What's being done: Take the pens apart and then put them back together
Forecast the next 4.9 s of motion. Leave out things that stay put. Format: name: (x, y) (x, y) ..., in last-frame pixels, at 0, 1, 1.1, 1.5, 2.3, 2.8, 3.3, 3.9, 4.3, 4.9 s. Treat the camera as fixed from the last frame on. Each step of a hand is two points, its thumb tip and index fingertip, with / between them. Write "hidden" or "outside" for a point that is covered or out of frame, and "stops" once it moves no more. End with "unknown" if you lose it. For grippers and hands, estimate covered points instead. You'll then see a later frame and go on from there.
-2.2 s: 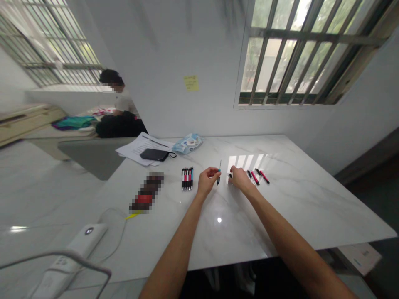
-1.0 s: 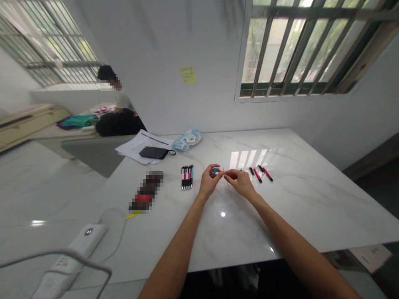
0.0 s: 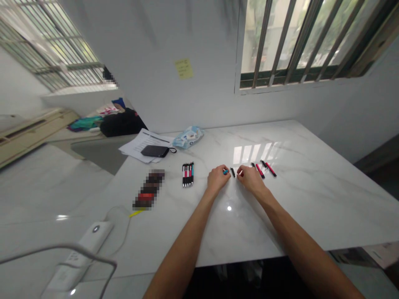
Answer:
blue pen barrel: (225, 172) (226, 175) (227, 175) (228, 176) (228, 167) (237, 162) (241, 156) (236, 160) (238, 161) (239, 174)
left hand: (227, 174)/(228, 172) (229, 177)/(230, 175) (229, 177)/(231, 176) (230, 178)/(232, 176) (225, 162)/(226, 160) (234, 168)/(232, 165) (221, 164)/(221, 164) (229, 210)/(230, 208) (223, 186)/(226, 185) (230, 179)/(235, 173)
right hand: (238, 175)/(237, 174) (238, 179)/(234, 172) (238, 179)/(233, 172) (237, 179)/(232, 174) (228, 169)/(231, 167) (237, 160)/(237, 159) (241, 159)/(243, 159) (238, 162)/(239, 162) (239, 165)/(238, 164) (241, 178)/(239, 177)

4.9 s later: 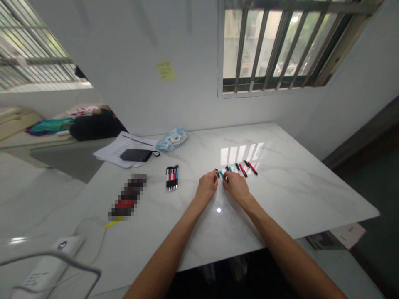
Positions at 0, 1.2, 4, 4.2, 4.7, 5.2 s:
smartphone with red band: (128, 197) (128, 197) hidden (87, 199) stops
right hand: (226, 180)/(224, 179) (222, 181)/(221, 180) (222, 178)/(218, 176) (223, 176)/(219, 173) (229, 159)/(225, 158) (211, 182)/(207, 183)

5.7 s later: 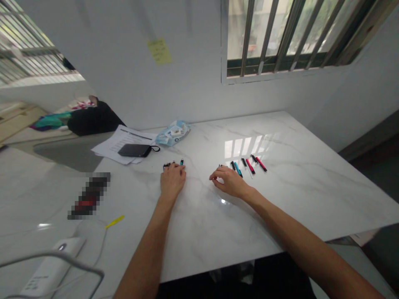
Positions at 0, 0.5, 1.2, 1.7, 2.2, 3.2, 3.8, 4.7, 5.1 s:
blue pen: (181, 165) (177, 170) (167, 163) (203, 172) (218, 179) (203, 196) (215, 198) (212, 206) (204, 207)
left hand: (182, 171)/(184, 168) (179, 174)/(180, 171) (173, 162)/(173, 159) (206, 169)/(207, 167) (216, 174)/(220, 177) (217, 177)/(222, 175) (222, 187)/(222, 181) (224, 188)/(224, 182) (221, 187)/(220, 180)
right hand: (215, 181)/(210, 182) (230, 186)/(228, 188) (227, 186)/(226, 185) (216, 170)/(227, 177) (221, 164)/(228, 171) (261, 176)/(261, 175) (259, 179)/(257, 176) (224, 180)/(225, 180) (220, 181)/(219, 167)

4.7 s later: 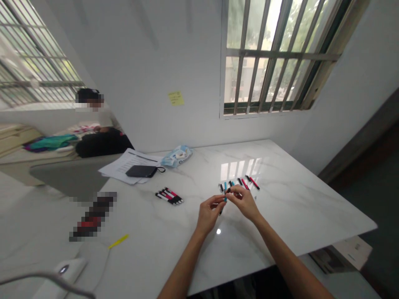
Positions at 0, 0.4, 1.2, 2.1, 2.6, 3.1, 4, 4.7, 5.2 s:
blue pen: (224, 202) (222, 201) (221, 202) (221, 202) (224, 204) (224, 202) (226, 206) (214, 201) (211, 198)
black pen grip: hidden hidden hidden hidden (238, 161) (261, 195) (260, 200) stops
thin pen refill: hidden hidden hidden hidden (227, 194) (227, 194) (229, 198) (225, 207) (266, 200)
left hand: (226, 202)/(226, 197) (224, 201)/(223, 196) (224, 200)/(223, 197) (225, 201)/(224, 198) (226, 203)/(225, 198) (226, 201)/(225, 197) (229, 205)/(227, 202) (226, 201)/(222, 194) (223, 197)/(218, 191)
right hand: (226, 194)/(227, 195) (223, 195)/(222, 184) (223, 195)/(222, 182) (223, 195)/(222, 183) (237, 167)/(238, 156) (261, 197)/(259, 191) (230, 197)/(230, 196) (229, 211)/(225, 209) (269, 200)/(267, 198)

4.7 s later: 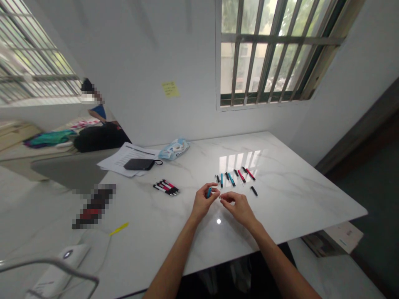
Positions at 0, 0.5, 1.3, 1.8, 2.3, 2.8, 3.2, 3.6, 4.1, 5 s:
blue pen: (209, 192) (206, 189) (209, 191) (215, 196) (216, 194) (217, 192) (223, 200) (223, 200) (227, 200) (268, 189)
thin pen refill: (218, 197) (260, 191) (261, 198) stops
left hand: (220, 191)/(217, 185) (217, 188)/(213, 182) (220, 191)/(217, 185) (227, 199)/(225, 189) (226, 195)/(225, 187) (219, 189)/(221, 185) (222, 192)/(219, 190) (223, 193)/(220, 190) (222, 193)/(219, 191) (238, 205)/(237, 205)
right hand: (223, 201)/(220, 199) (263, 190)/(262, 189) (263, 201)/(260, 198) (229, 207)/(224, 195) (234, 201)/(227, 193) (258, 196)/(254, 190) (252, 195)/(249, 192) (253, 191)/(248, 189) (230, 207)/(229, 199) (270, 192)/(272, 193)

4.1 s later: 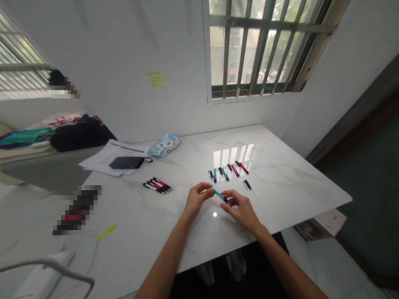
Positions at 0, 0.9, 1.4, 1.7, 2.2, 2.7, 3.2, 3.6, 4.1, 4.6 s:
blue pen: (220, 196) (261, 183) (258, 186) (255, 186) stops
white and black pen: (160, 185) (160, 185) (160, 185) (160, 185) (160, 185) (160, 185) (160, 185) (160, 185) (152, 179) (155, 180)
red and black pen: (156, 187) (156, 187) (156, 187) (156, 187) (156, 187) (156, 187) (156, 187) (156, 187) (150, 182) (151, 182)
left hand: (214, 189)/(212, 188) (231, 200)/(231, 200) (250, 198)/(253, 196) (247, 194)/(246, 189) (246, 192)/(246, 187) (243, 186)/(242, 185) (238, 186)/(239, 182) (184, 185)/(187, 180) (171, 187)/(173, 189) (169, 187)/(173, 187)
right hand: (223, 203)/(222, 195) (263, 186)/(265, 186) (261, 187)/(262, 190) (258, 187)/(259, 189) (258, 188)/(257, 189) (251, 195)/(252, 184) (253, 192)/(254, 185) (254, 192)/(254, 186) (255, 191)/(255, 185) (257, 190)/(256, 186)

